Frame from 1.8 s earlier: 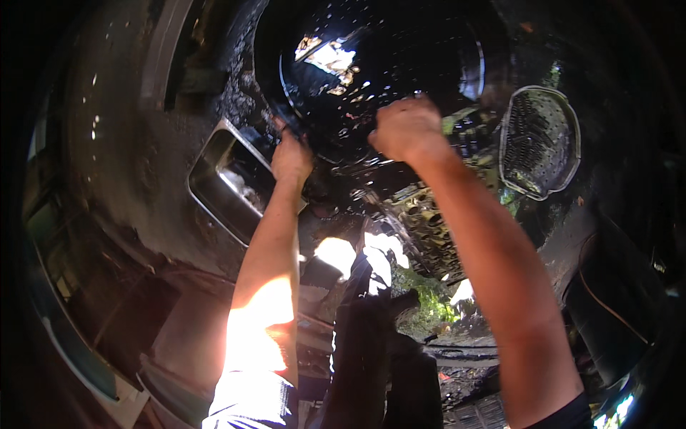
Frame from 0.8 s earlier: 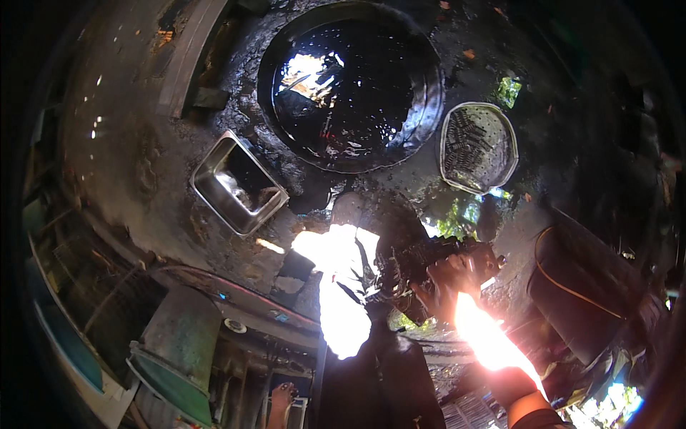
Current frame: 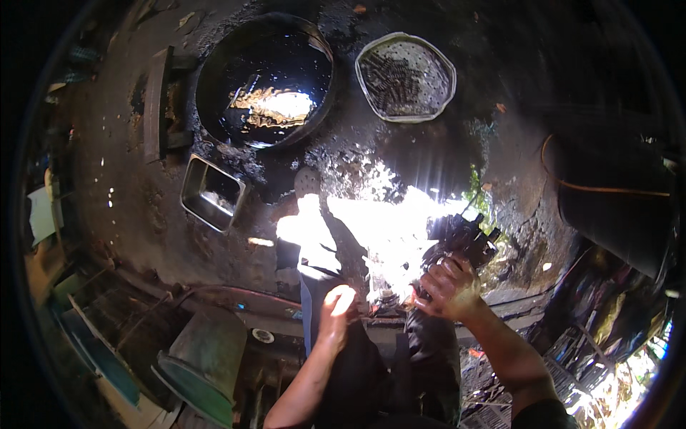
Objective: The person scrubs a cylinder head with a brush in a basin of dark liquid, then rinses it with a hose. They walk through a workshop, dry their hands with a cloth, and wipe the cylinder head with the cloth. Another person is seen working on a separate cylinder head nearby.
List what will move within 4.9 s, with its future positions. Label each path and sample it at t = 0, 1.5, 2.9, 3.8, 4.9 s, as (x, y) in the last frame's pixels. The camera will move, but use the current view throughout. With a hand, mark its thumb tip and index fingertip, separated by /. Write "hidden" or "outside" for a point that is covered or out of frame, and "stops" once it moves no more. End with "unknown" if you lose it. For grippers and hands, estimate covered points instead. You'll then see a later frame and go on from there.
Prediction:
dark metal cylinder head: (429, 255) (435, 259) (453, 290) (486, 266) (530, 276)
left hand: (349, 292)/(353, 289) (383, 309)/(382, 308) (395, 296)/(394, 277) (509, 236)/(505, 225) (521, 240)/(519, 228)
right hand: (417, 292)/(428, 282) (492, 238)/(486, 245) (473, 333)/(470, 335) (446, 325)/(438, 318) (534, 308)/(526, 310)

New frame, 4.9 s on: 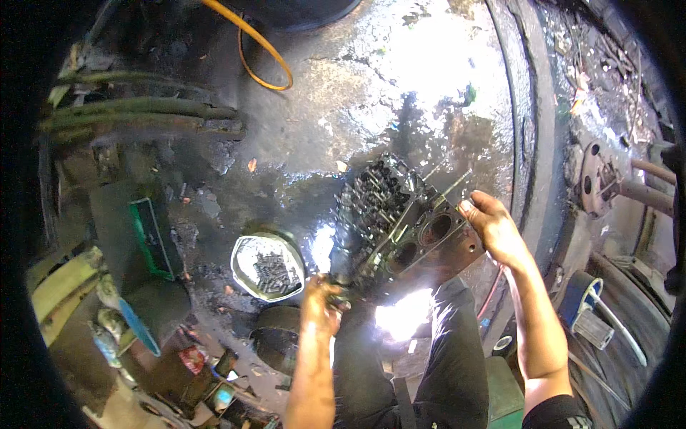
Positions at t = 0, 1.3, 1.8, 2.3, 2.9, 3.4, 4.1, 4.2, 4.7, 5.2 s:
dark metal cylinder head: (397, 231) (337, 118) (406, 34) (385, 29) outside outside outside outside outside outside
left hand: (334, 289)/(328, 273) (268, 217)/(273, 201) (356, 98)/(345, 99) (297, 56)/(296, 55) (265, 22)/(267, 23) (262, 11)/(264, 14) outside/(271, 6) outside/(273, 8) (262, 21)/(268, 18) (250, 6)/(258, 4)
right hand: (461, 207)/(466, 219) (342, 88)/(366, 91) outside/(459, 13) (473, 54)/(472, 61) outside outside outside outside outside outside

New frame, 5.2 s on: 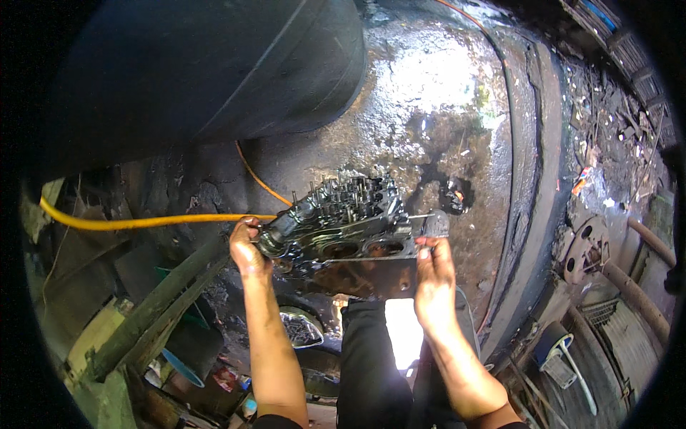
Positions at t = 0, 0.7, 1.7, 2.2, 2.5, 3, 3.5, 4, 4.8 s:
dark metal cylinder head: (345, 236) (341, 250) (354, 254) (352, 270) (355, 273) (393, 246) (417, 225) (400, 237) (387, 219)
left hand: (247, 225)/(253, 218) (265, 219)/(273, 213) (338, 309)/(347, 302) (359, 298)/(360, 285) (360, 298)/(359, 286) (396, 300)/(379, 289) (413, 290)/(388, 270) (359, 295)/(377, 279) (323, 268)/(346, 258)
right hand: (427, 248)/(419, 244) (410, 314)/(408, 299) (419, 305)/(412, 297) (250, 248)/(264, 233) (266, 250)/(274, 243) (394, 206)/(400, 215) (485, 174)/(473, 175) (448, 165)/(435, 165) (485, 175)/(475, 188)

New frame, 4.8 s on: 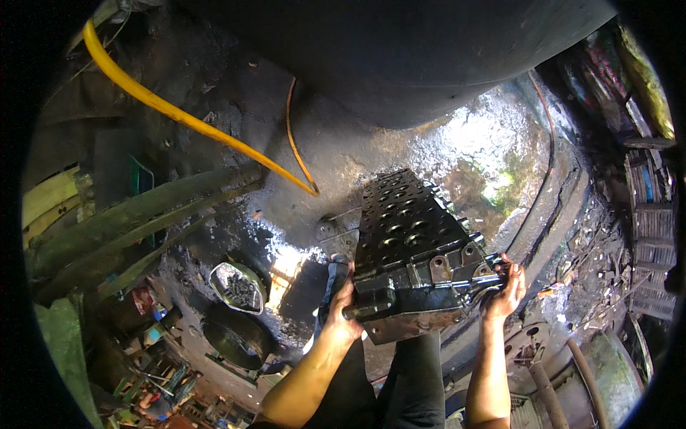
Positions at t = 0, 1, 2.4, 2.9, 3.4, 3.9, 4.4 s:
dark metal cylinder head: (416, 252) (393, 192) (398, 166) stops
left hand: (348, 271)/(371, 270) (309, 181)/(340, 177) (251, 316)/(250, 315) (272, 311)/(273, 307) (267, 265)/(266, 268) (238, 213)/(241, 216) (290, 341)/(291, 345)
right hand: (517, 266)/(503, 270) (506, 212)/(492, 213) (496, 309)/(490, 315) (564, 287)/(557, 287) (595, 255)/(589, 257) (625, 203)/(619, 201) unknown

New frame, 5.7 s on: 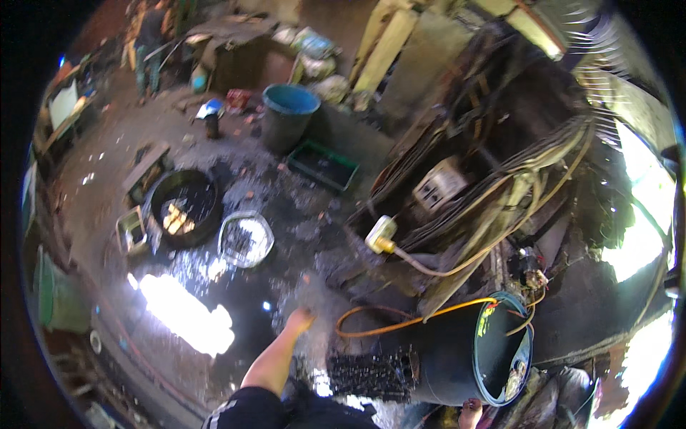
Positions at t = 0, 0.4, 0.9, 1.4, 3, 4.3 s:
left hand: (316, 320)/(310, 317) (250, 331)/(245, 334) (251, 338)/(252, 339) (239, 386)/(236, 383) (253, 394)/(250, 394) (252, 396)/(251, 393)
right hand: (466, 403)/(471, 397) (463, 380)/(467, 378) (488, 371)/(491, 367) (488, 382)/(494, 379) (525, 418)/(532, 417) (488, 427)/(491, 425)

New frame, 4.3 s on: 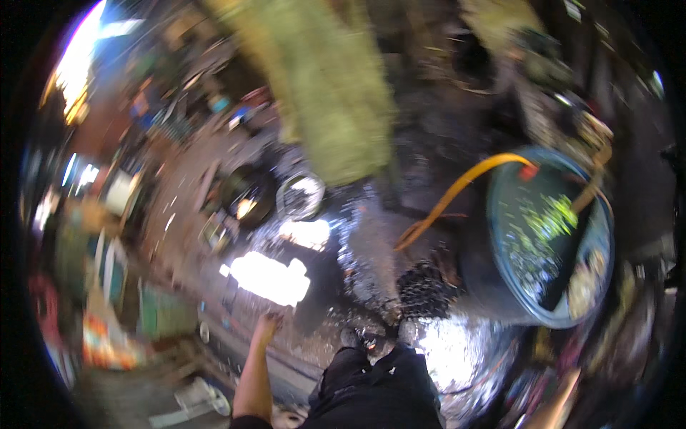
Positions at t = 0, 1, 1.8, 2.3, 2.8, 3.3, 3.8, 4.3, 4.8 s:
left hand: (278, 314)/(281, 313) (236, 375)/(239, 376) (166, 330)/(169, 332) (137, 247)/(139, 249) (144, 255)/(145, 257) (132, 209)/(133, 211) (132, 180)/(133, 182) (131, 152)/(132, 152) (135, 154)/(135, 155)
right hand: (571, 358)/(576, 356) (334, 265)/(333, 267) (170, 228)/(173, 226) (192, 217)/(192, 220) (171, 185)/(173, 185) (166, 175)/(166, 177) (153, 152)/(155, 153) (138, 143)/(138, 144) (144, 135)/(145, 135)

